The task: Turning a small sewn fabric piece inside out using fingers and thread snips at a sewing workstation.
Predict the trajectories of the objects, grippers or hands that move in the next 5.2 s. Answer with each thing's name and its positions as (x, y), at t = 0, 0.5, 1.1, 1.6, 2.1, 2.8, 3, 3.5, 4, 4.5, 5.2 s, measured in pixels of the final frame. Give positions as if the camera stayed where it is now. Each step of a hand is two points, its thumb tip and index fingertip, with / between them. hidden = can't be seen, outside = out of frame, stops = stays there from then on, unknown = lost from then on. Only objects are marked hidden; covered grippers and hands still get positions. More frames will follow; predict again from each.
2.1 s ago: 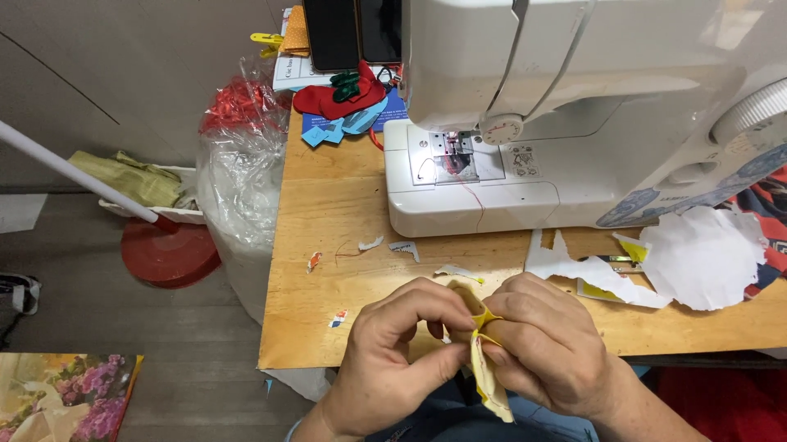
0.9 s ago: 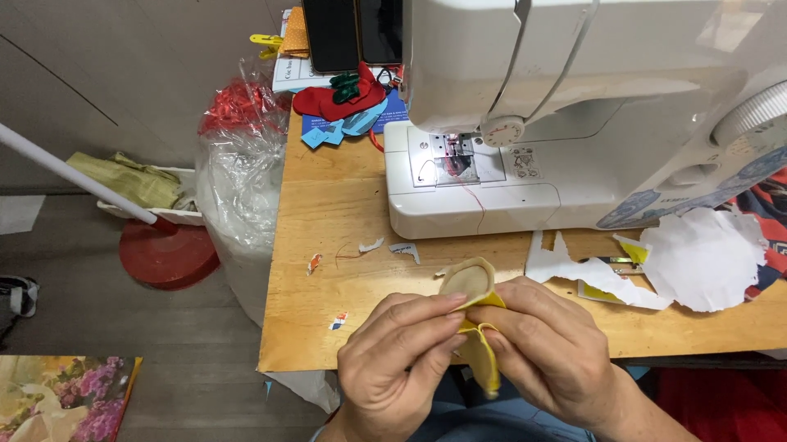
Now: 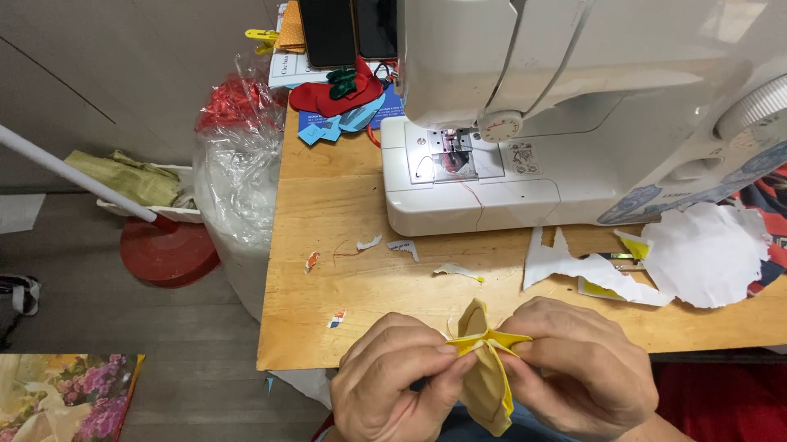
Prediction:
small yellow sewn fabric piece: (483, 362) (481, 370) (469, 378) (468, 372) (472, 389) (481, 384) (483, 385) (483, 387) (480, 364) (483, 357) (478, 349)
left hand: (473, 355)/(451, 353) (471, 355)/(451, 360) (469, 349)/(444, 334) (465, 341)/(443, 318) (463, 345)/(440, 311) (476, 357)/(451, 336) (476, 353)/(462, 349) (481, 348)/(462, 349) (477, 343)/(468, 344) (513, 393)/(482, 337) (487, 360)/(475, 342)
right hand: (495, 364)/(517, 352) (484, 367)/(524, 355) (502, 360)/(520, 331) (492, 353)/(513, 341) (499, 368)/(469, 367) (509, 353)/(515, 353) (499, 353)/(510, 351) (497, 353)/(507, 343) (507, 354)/(529, 340) (514, 342)/(528, 341) (500, 341)/(512, 345)

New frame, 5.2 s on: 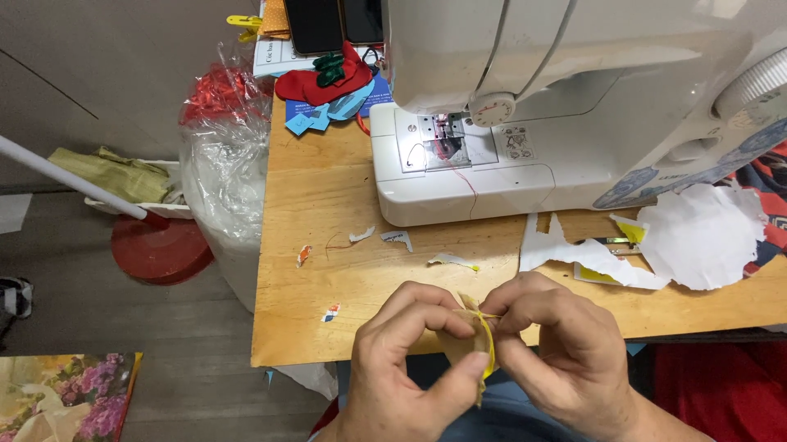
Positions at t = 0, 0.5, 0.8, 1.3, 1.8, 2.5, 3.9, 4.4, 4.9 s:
small yellow sewn fabric piece: (472, 341) (476, 336) (476, 341) (469, 346) (471, 350) (467, 365) (463, 345) (474, 342) (490, 318)
left hand: (482, 352)/(469, 334) (483, 354)/(469, 342) (472, 347)/(463, 346) (470, 340)/(465, 339) (462, 345)/(460, 342) (468, 345)/(454, 326) (467, 313)/(454, 309) (478, 327)/(466, 298) (462, 313)/(454, 275)
right hand: (495, 332)/(508, 336) (492, 323)/(510, 331) (501, 323)/(505, 328) (490, 322)/(485, 324) (486, 328)/(481, 333) (488, 339)/(502, 329) (502, 309)/(513, 288) (516, 314)/(525, 287) (521, 265)/(532, 250)

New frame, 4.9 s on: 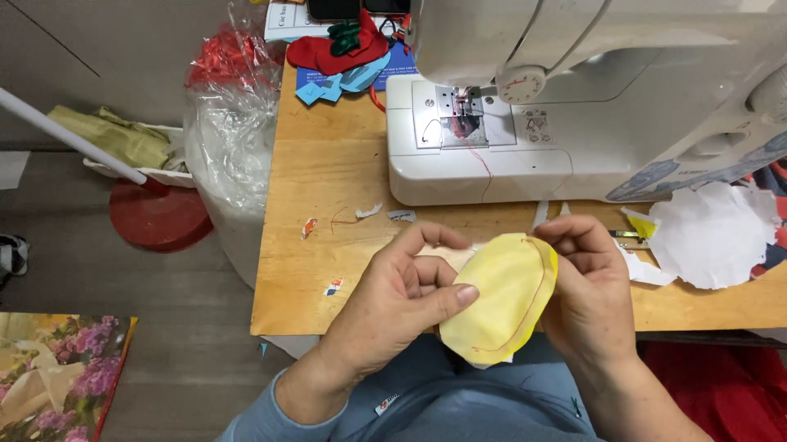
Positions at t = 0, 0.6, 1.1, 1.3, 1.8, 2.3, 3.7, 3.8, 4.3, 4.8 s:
small yellow sewn fabric piece: (498, 298) (522, 292) (521, 294) (519, 288) (512, 271) (507, 281) (496, 314) (504, 313) (521, 316) (537, 307)
left hand: (472, 290)/(464, 253) (483, 312)/(509, 280) (498, 305)/(506, 292) (536, 361)/(500, 275) (500, 317)/(472, 262) (435, 291)/(448, 274) (486, 286)/(483, 269) (490, 294)/(483, 279) (499, 336)/(488, 337) (498, 323)/(497, 320)
right hand: (532, 248)/(545, 233) (529, 247)/(528, 233) (520, 242)/(508, 237) (521, 246)/(517, 234) (526, 242)/(536, 225) (553, 245)/(586, 228) (538, 290)/(575, 270) (548, 305)/(594, 286) (577, 333)/(643, 359) (593, 314)/(657, 307)

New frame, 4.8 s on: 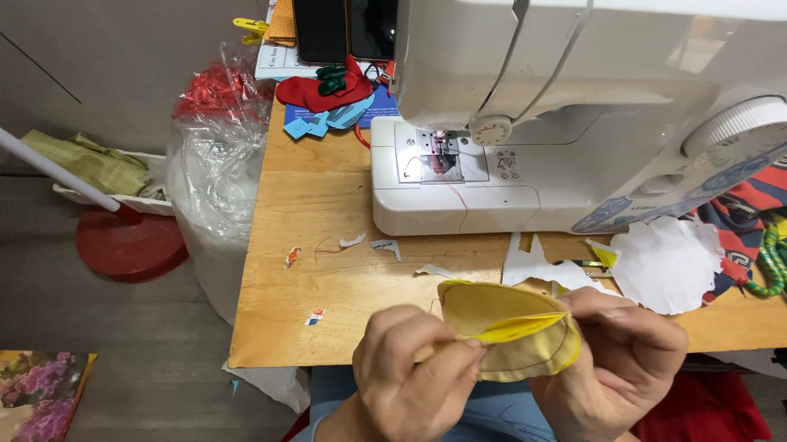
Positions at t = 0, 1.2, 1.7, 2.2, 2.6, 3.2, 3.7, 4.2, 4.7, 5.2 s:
small yellow sewn fabric piece: (510, 329) (513, 320) (497, 326) (486, 335) (477, 346) (466, 348) (463, 342) (471, 319) (476, 316) (485, 317)
left hand: (475, 345)/(475, 341) (509, 338)/(501, 321) (506, 328)/(479, 326) (491, 325)/(479, 317) (486, 320)/(470, 317) (471, 312)/(454, 315) (475, 315)/(460, 301) (452, 325)/(429, 323) (438, 316)/(427, 323) (445, 321)/(432, 301)
right hand: (561, 335)/(614, 327) (555, 340)/(607, 325) (546, 335)/(589, 324) (530, 330)/(569, 316) (518, 331)/(548, 315) (509, 332)/(531, 315) (472, 329)/(483, 320) (516, 327)/(510, 324) (525, 336)/(522, 336) (538, 335)/(538, 335)

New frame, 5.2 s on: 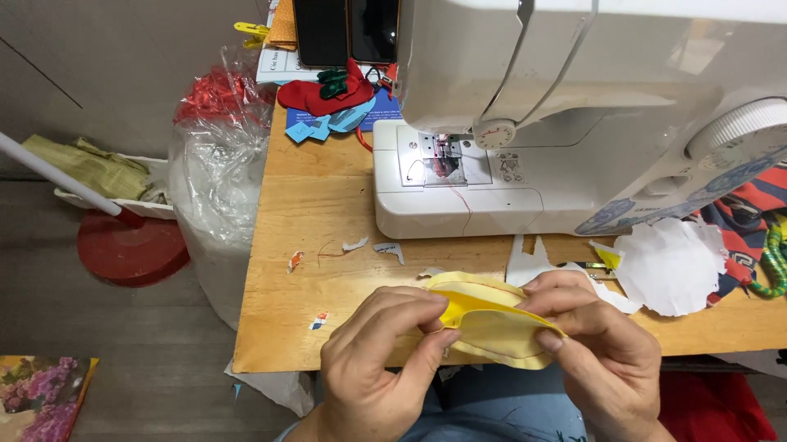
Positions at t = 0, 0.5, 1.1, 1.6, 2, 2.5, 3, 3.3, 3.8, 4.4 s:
small yellow sewn fabric piece: (492, 322) (495, 327) (504, 331) (504, 339) (501, 356) (498, 345) (506, 330) (520, 329) stops
left hand: (451, 326)/(439, 306) (446, 314)/(457, 308) (463, 315)/(460, 311) (467, 304)/(446, 307) (470, 314)/(460, 303) (499, 312)/(472, 295) (508, 321)/(484, 328) (501, 323)/(515, 324) (492, 318)/(502, 318) (505, 340)/(503, 342)
right hand: (545, 339)/(545, 339) (549, 345)/(541, 347) (561, 345)/(561, 343) (556, 356)/(561, 355) (580, 379)/(515, 309) (515, 334)/(498, 328) (530, 342)/(521, 333) (535, 347)/(527, 333) (533, 342)/(529, 324) (532, 337)/(524, 308)

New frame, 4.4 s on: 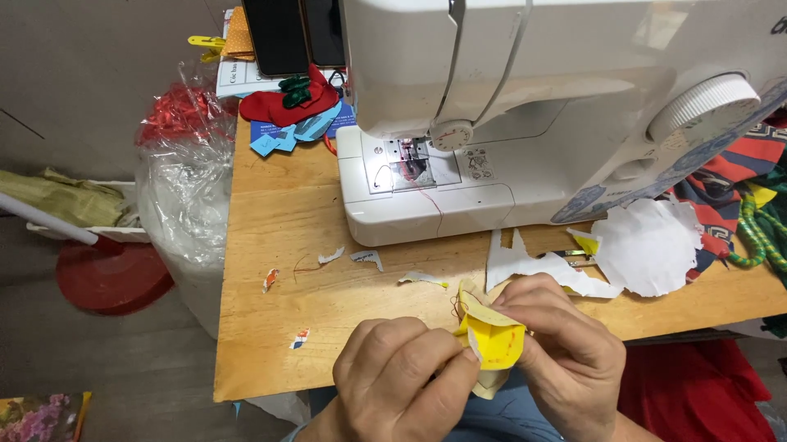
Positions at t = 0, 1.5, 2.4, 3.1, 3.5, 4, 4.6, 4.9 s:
small yellow sewn fabric piece: (489, 338) (481, 327) (464, 346) (454, 351) (458, 362) (456, 378) (452, 396) (451, 391)
left hand: (474, 353)/(470, 356) (478, 350)/(467, 335) (441, 334)/(430, 336) (509, 418)/(436, 303) (459, 332)/(451, 325) (460, 334)/(447, 344) (462, 346)/(451, 345) (439, 334)/(440, 335)
right hand: (505, 342)/(496, 313) (499, 332)/(494, 322) (483, 342)/(472, 333) (466, 341)/(472, 339) (466, 351)/(466, 348) (473, 340)/(471, 344) (478, 341)/(470, 354) (474, 334)/(470, 346)

